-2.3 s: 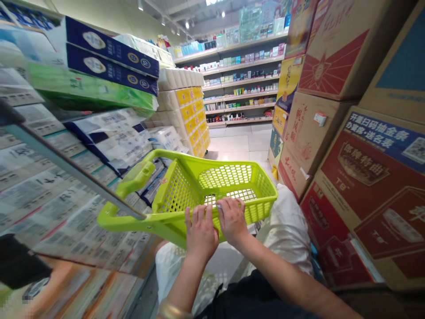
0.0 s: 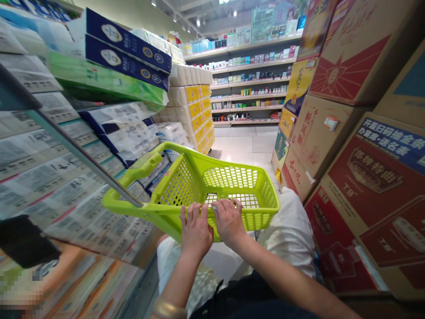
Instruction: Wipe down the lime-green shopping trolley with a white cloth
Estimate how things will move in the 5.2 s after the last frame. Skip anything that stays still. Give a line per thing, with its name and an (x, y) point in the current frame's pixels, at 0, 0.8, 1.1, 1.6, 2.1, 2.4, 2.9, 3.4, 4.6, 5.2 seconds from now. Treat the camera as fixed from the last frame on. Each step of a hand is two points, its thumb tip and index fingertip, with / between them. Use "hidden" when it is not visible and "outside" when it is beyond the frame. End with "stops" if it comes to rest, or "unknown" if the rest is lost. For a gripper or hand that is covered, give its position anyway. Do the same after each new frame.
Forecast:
lime-green shopping trolley: (205, 195) (205, 196) (205, 195) (205, 195) (205, 196) (206, 197) (207, 196) (210, 194) (218, 188) (218, 180)
small white cloth: (214, 208) (224, 210) (219, 211) (225, 211) (228, 212) (214, 210) (224, 210) (233, 211) (225, 226) (223, 222)
left hand: (205, 224)/(207, 205) (205, 225)/(207, 205) (206, 225)/(208, 206) (207, 225)/(208, 206) (207, 226)/(208, 207) (206, 227)/(207, 208) (207, 226)/(209, 206) (203, 221)/(207, 203) (214, 216)/(217, 203) (206, 203)/(209, 193)
right hand: (217, 209)/(212, 207) (225, 212)/(219, 207) (221, 212)/(214, 206) (228, 214)/(219, 206) (231, 215)/(222, 207) (217, 214)/(210, 208) (227, 213)/(221, 207) (236, 214)/(229, 208) (228, 229)/(222, 222) (225, 225)/(220, 215)

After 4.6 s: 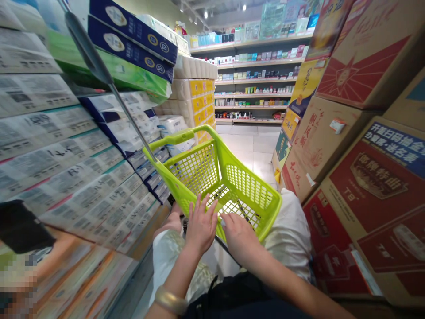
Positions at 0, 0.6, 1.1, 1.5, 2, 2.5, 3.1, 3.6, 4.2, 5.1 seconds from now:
lime-green shopping trolley: (218, 184) (218, 177) (225, 174) (231, 173) (232, 173) (232, 172) (229, 172) stops
small white cloth: (223, 222) (221, 219) (219, 208) (229, 207) (230, 207) (229, 206) (237, 206) (234, 207) (245, 202) (232, 210)
left hand: (212, 212)/(216, 199) (204, 199)/(208, 189) (206, 210)/(215, 192) (209, 204)/(216, 188) (221, 215)/(226, 197) (222, 218)/(226, 201) (221, 221)/(224, 204) (221, 222)/(225, 205) (224, 223)/(225, 206) (225, 223)/(226, 208)
right hand: (226, 226)/(220, 219) (222, 222)/(218, 211) (220, 211)/(217, 203) (229, 209)/(224, 202) (233, 208)/(227, 201) (232, 210)/(226, 202) (239, 209)/(233, 201) (235, 209)/(230, 201) (246, 205)/(241, 199) (234, 209)/(228, 206)

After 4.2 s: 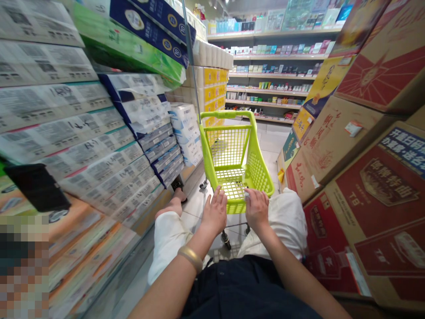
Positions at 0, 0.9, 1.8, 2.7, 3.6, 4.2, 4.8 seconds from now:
lime-green shopping trolley: (233, 165) (231, 165) (215, 167) (222, 165) (218, 164) (215, 165) (214, 166)
small white cloth: (246, 194) (233, 199) (225, 199) (235, 186) (233, 203) (235, 194) (232, 186)
left hand: (223, 211)/(227, 195) (224, 211)/(227, 197) (211, 211)/(214, 199) (217, 209)/(222, 197) (227, 214)/(229, 207) (224, 218)/(226, 210) (222, 218)/(224, 210)
right hand: (247, 197)/(243, 190) (235, 199)/(230, 196) (226, 199)/(221, 198) (236, 188)/(230, 184) (236, 203)/(229, 198) (230, 194)/(230, 195) (232, 193)/(226, 190)

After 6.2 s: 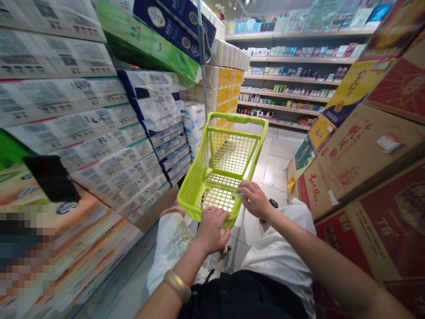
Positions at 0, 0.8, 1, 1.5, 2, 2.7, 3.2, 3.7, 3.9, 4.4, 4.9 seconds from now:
lime-green shopping trolley: (223, 171) (223, 171) (224, 171) (223, 172) (226, 174) (232, 172) stops
small white cloth: (241, 195) (238, 208) (241, 199) (238, 199) (240, 199) (226, 204) (230, 198) (227, 199) (235, 193) (234, 193) (230, 197)
left hand: (228, 227)/(231, 220) (227, 228)/(229, 222) (229, 228)/(231, 222) (225, 228)/(227, 224) (224, 228)/(222, 228) (221, 209)/(224, 195) (224, 215)/(225, 201) (223, 216)/(225, 202) (222, 216)/(224, 202) stops
right hand: (243, 200)/(234, 198) (238, 208)/(232, 208) (241, 201)/(235, 201) (239, 202)/(232, 201) (242, 201)/(234, 198) (229, 205)/(221, 199) (235, 199)/(227, 194) (231, 199)/(223, 195) (236, 195)/(228, 191) (236, 195)/(229, 190) (233, 198)/(224, 192)

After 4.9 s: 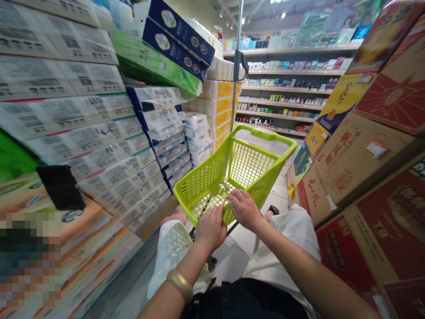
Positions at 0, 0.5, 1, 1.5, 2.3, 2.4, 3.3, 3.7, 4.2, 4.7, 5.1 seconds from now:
small white cloth: (230, 203) (229, 204) (228, 205) (228, 205) (235, 199) (230, 204) (236, 197) (242, 194) (240, 194) (236, 194) (230, 197)
left hand: (221, 223)/(223, 208) (221, 223)/(224, 209) (220, 223)/(223, 210) (220, 223)/(223, 209) (221, 223)/(223, 209) (221, 223)/(223, 209) (220, 224)/(223, 209) (219, 224)/(222, 209) (217, 223)/(221, 209) (213, 220)/(218, 207) (210, 219)/(215, 207)
right hand: (234, 204)/(225, 199) (232, 205)/(224, 200) (232, 206)/(222, 202) (231, 206)/(222, 202) (238, 201)/(229, 195) (233, 206)/(224, 200) (238, 198)/(231, 194) (241, 195)/(235, 191) (240, 196)/(234, 192) (238, 196)/(231, 192) (233, 199)/(226, 194)

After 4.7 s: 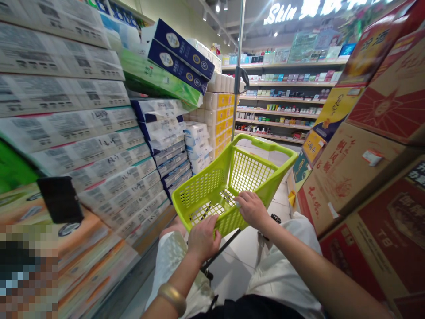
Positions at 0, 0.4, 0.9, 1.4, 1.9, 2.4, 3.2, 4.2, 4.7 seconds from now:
small white cloth: (238, 204) (232, 206) (232, 203) (237, 199) (244, 198) (249, 194) (227, 205) (244, 197) (263, 188)
left hand: (215, 232)/(220, 217) (212, 231)/(217, 217) (207, 228)/(212, 216) (207, 225)/(211, 215) (209, 219)/(212, 205) (224, 218)/(226, 208) (220, 220)/(223, 211) stops
right hand: (240, 205)/(233, 202) (235, 208)/(228, 204) (236, 204)/(229, 201) (241, 201)/(234, 198) (247, 199)/(239, 194) (251, 197)/(243, 191) (230, 206)/(225, 204) (247, 198)/(240, 194) (264, 191)/(256, 185)

